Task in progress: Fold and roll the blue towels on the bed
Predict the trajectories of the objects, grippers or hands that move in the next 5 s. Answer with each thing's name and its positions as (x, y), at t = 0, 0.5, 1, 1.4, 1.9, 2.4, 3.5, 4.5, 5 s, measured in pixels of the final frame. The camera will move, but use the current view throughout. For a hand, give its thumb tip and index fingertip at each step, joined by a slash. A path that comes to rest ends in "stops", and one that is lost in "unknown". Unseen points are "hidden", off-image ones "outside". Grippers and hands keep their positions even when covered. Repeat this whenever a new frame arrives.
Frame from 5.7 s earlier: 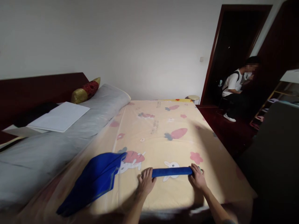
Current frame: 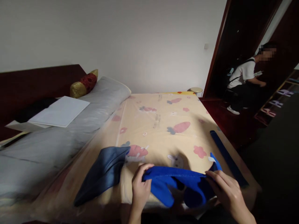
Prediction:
bright blue towel: (181, 182) (178, 196) (178, 186) (177, 135) (173, 151) (174, 164) (174, 168) stops
left hand: (151, 171)/(153, 166) (152, 182)/(150, 182) (134, 169)/(134, 170) (130, 127)/(130, 126) (133, 170)/(138, 166) (126, 189)/(130, 186) (161, 176)/(159, 168) (144, 171)/(142, 164) (173, 164)/(174, 156)
right hand: (208, 182)/(204, 175) (210, 195)/(208, 187) (222, 170)/(220, 169) (224, 126)/(223, 124) (217, 164)/(214, 161) (228, 182)/(223, 181) (190, 173)/(190, 165) (209, 168)/(210, 161) (176, 165)/(174, 157)

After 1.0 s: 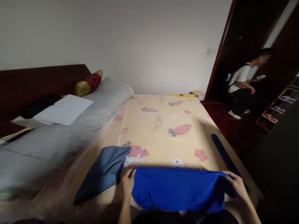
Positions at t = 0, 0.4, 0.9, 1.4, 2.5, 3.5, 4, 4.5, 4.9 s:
bright blue towel: (178, 189) (179, 137) (174, 153) (175, 166) (175, 170) stops
left hand: (135, 169)/(135, 170) (133, 127)/(133, 126) (134, 171)/(138, 167) (126, 190)/(130, 187) (162, 178)/(160, 169) (144, 173)/(142, 165) (174, 166)/(174, 158) (142, 156)/(140, 150) (143, 155)/(141, 150)
right hand: (223, 174)/(221, 173) (226, 130)/(225, 127) (218, 167)/(215, 165) (229, 186)/(224, 186) (191, 176)/(191, 167) (210, 172)/(211, 164) (177, 167)/(175, 159) (205, 154)/(207, 148) unknown

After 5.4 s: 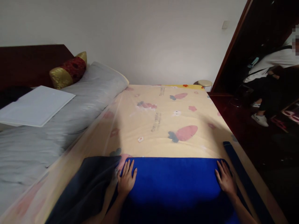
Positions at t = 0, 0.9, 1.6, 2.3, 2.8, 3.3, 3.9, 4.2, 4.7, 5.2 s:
left hand: (135, 170)/(133, 161) (136, 169)/(133, 161) (136, 169)/(134, 160) (148, 170)/(146, 160) (172, 175)/(172, 164) (136, 192)/(133, 181) (122, 204)/(117, 193) (162, 205)/(163, 191) (135, 207)/(128, 195) (174, 192)/(176, 179)
right hand: (215, 171)/(217, 161) (216, 170)/(218, 161) (215, 170)/(216, 161) (211, 170)/(214, 160) (181, 176)/(181, 165) (214, 192)/(216, 179) (225, 203)/(228, 190) (196, 207)/(193, 192) (225, 210)/(229, 195) (176, 192)/(174, 179)

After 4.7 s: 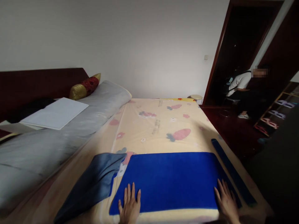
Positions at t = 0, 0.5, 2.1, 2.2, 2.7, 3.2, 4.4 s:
bright blue towel: (174, 180) (174, 180) (173, 173) (174, 172) (175, 168) (177, 168) (172, 137)
left hand: (140, 191)/(134, 182) (172, 177)/(174, 167) (169, 154)/(170, 152) (170, 152)/(171, 151) (172, 152)/(172, 152) (166, 130)/(164, 132) (139, 134)/(140, 131)
right hand: (214, 190)/(218, 180) (174, 177)/(172, 168) (163, 178)/(164, 170) (161, 165)/(162, 159) (165, 149)/(164, 147) (203, 177)/(197, 185) (208, 129)/(204, 132)

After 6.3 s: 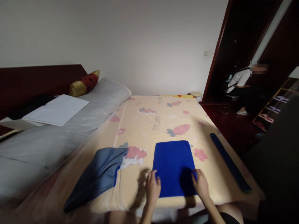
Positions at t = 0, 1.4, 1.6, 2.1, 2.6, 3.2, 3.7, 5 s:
left hand: (157, 178)/(157, 171) (165, 181)/(165, 170) (171, 173)/(172, 163) (162, 155)/(161, 148) (163, 147)/(161, 141) (163, 170)/(164, 162) (171, 178)/(175, 167) unknown
right hand: (192, 174)/(191, 171) (181, 179)/(183, 169) (176, 171)/(176, 163) (182, 155)/(184, 149) (179, 148)/(180, 142) (178, 171)/(179, 162) (175, 177)/(173, 167) (198, 195)/(194, 192)

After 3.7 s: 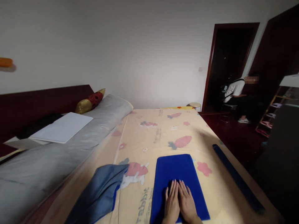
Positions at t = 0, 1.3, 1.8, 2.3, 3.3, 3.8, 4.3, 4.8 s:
right hand: (180, 196)/(177, 184) (206, 218)/(202, 214) (206, 215)/(207, 218) (208, 210)/(209, 212) (209, 208)/(208, 208) outside/(162, 217) (200, 211)/(200, 194) (205, 218)/(198, 213)

